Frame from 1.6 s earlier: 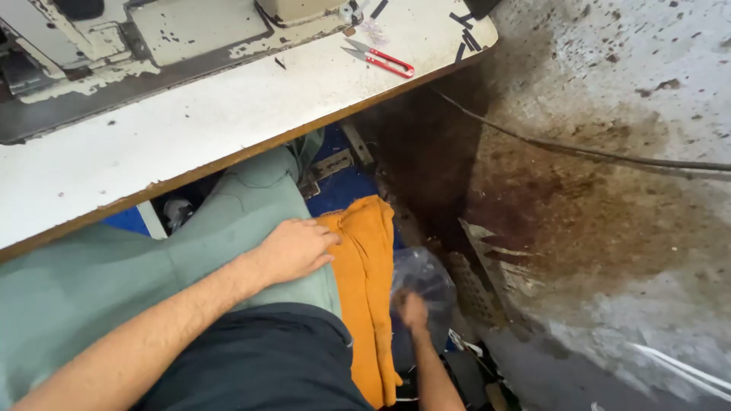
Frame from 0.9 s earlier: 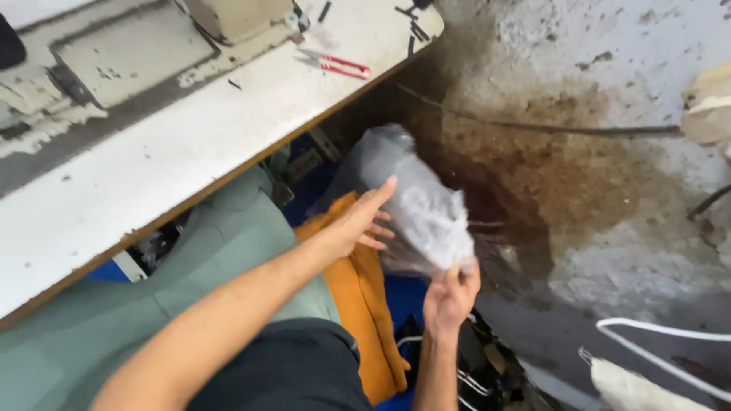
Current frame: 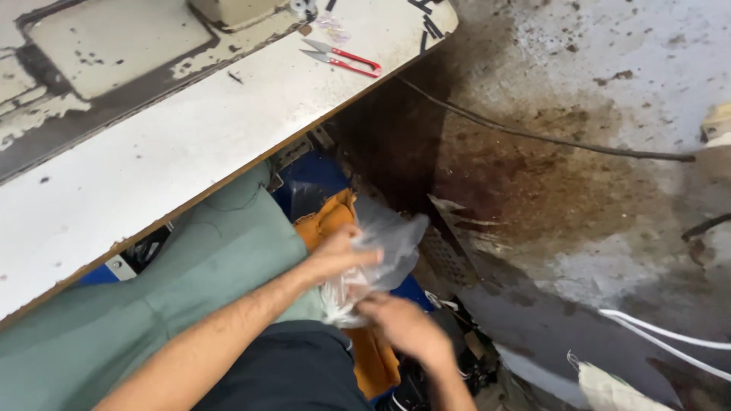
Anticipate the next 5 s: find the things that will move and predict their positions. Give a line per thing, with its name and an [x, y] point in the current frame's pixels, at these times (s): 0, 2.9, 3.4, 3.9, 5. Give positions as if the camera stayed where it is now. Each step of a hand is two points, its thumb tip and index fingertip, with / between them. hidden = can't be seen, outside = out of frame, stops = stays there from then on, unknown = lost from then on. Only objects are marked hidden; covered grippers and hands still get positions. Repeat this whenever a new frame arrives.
small clear plastic bag: [371, 257] hidden hidden [399, 298] [359, 262]

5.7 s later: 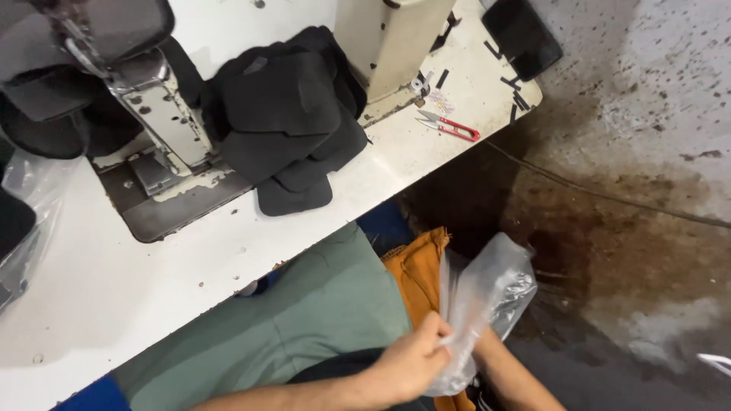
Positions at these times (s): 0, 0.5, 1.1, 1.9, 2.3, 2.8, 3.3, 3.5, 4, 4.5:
small clear plastic bag: [485, 308] [492, 312] [474, 303] [476, 321] [460, 315] [467, 328] [470, 338] [475, 345] [465, 337] [447, 294]
left hand: [447, 348]/[444, 332] [458, 348]/[455, 327] [444, 342]/[442, 323] [431, 343]/[431, 325] [422, 339]/[422, 322] [423, 341]/[427, 324] [420, 332]/[429, 318] [421, 334]/[430, 322] [419, 320]/[426, 307] [410, 272]/[416, 271]

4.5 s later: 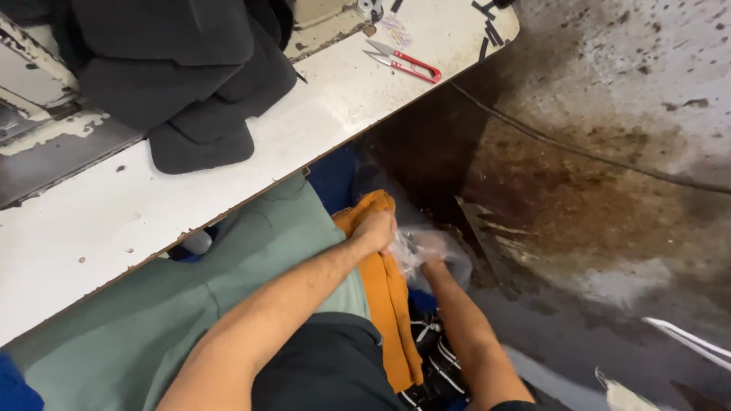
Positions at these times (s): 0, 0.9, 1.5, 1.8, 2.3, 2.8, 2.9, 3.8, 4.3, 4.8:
small clear plastic bag: [425, 249] [407, 228] [480, 247] stops
thick bundle of black fabric pieces: hidden [456, 261] [445, 172] [262, 80] [210, 2] [190, 7] [202, 14] [213, 4] outside [200, 2]
left hand: [387, 226]/[393, 225] [384, 206]/[382, 193] [313, 285]/[295, 204] [226, 179]/[117, 104] [289, 151]/[218, 49] [279, 123]/[220, 15] [276, 121]/[219, 16] [267, 112]/outside [266, 112]/[182, 4] [257, 86]/outside
right hand: [411, 238]/[409, 224] [475, 293]/[498, 246] [467, 241]/[482, 156] [323, 77]/[326, 26] [263, 16]/outside outside outside [288, 44]/[304, 7] [273, 17]/outside [267, 17]/[273, 8]

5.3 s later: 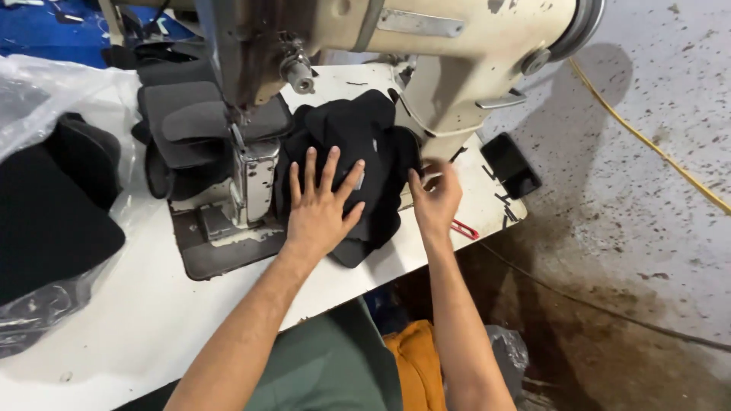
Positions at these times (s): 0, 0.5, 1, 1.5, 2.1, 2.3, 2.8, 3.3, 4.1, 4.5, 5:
black fabric piece with logo: hidden [365, 122] [365, 130] [352, 129] [400, 152] [330, 225] [275, 255] [249, 249] [244, 240] hidden hidden
grey padded fabric piece: hidden hidden hidden hidden [30, 240] [30, 240] [40, 231] [205, 283] [233, 270] [236, 265] [234, 258]
left hand: [361, 203]/[361, 160] [354, 211]/[347, 162] [249, 305]/[232, 279] [252, 293]/[224, 265] [260, 309]/[236, 285] [226, 310]/[214, 285] [53, 237]/[24, 197] [166, 331]/[175, 293] [225, 294]/[218, 276] [229, 290]/[223, 270] [225, 291]/[213, 267]
right hand: [421, 172]/[439, 161] [377, 170]/[363, 144] [408, 247]/[412, 235] [363, 160]/[382, 135] [397, 203]/[434, 166] [357, 260]/[368, 224] [304, 269]/[302, 248] [281, 255]/[275, 248] [276, 266]/[264, 261] [277, 266]/[267, 261] [268, 264]/[262, 256]

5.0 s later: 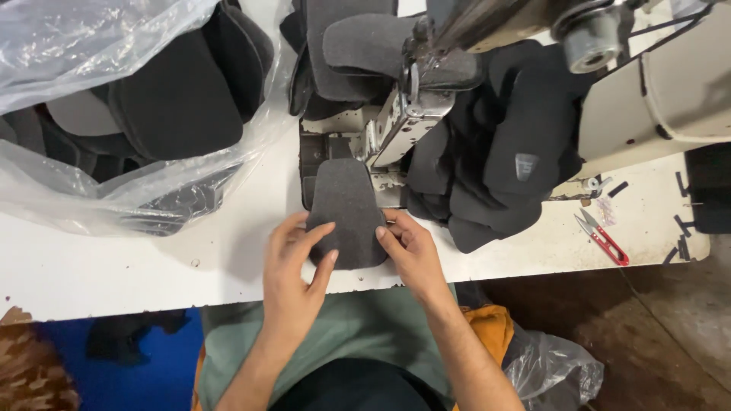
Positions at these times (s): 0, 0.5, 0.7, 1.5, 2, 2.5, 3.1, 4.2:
grey padded fabric piece: [346, 213] [366, 155] [373, 118] [369, 81] [366, 79] [349, 58] [329, 130] [340, 134]
left hand: [333, 255]/[329, 227] [372, 209]/[378, 160] [373, 166]/[377, 103] [361, 130]/[380, 90] [363, 125]/[383, 80] [371, 114]/[369, 61] [376, 184]/[360, 130] [427, 233]/[376, 154]
right hand: [378, 231]/[372, 218] [423, 175]/[424, 134] [435, 134]/[469, 72] [696, 166]/outside outside outside [728, 165]/outside [716, 147]/outside

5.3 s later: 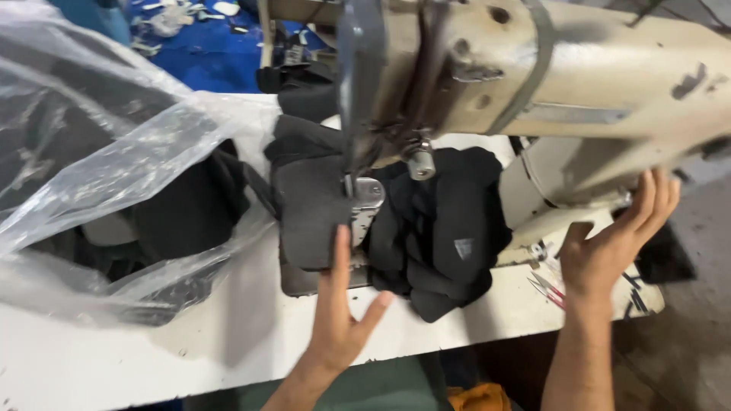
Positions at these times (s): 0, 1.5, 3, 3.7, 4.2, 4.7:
grey padded fabric piece: [314, 213] [323, 169] [323, 169] [323, 169] hidden hidden
black fabric piece with logo: [466, 219] [326, 291] [329, 278] hidden hidden hidden
grey padded fabric piece: [183, 211] [167, 214] [311, 290] [310, 249] [312, 185] [308, 177]
left hand: [384, 288]/[338, 228] [224, 227]/[189, 197] [310, 327]/[304, 303] [314, 285]/[315, 245] [310, 214]/[317, 175] [307, 203]/[315, 174]
right hand: [597, 220]/[642, 182] [355, 293]/[361, 280] [344, 311]/[341, 296] [356, 264]/[353, 230] [363, 210]/[396, 161] [575, 204]/[625, 195]

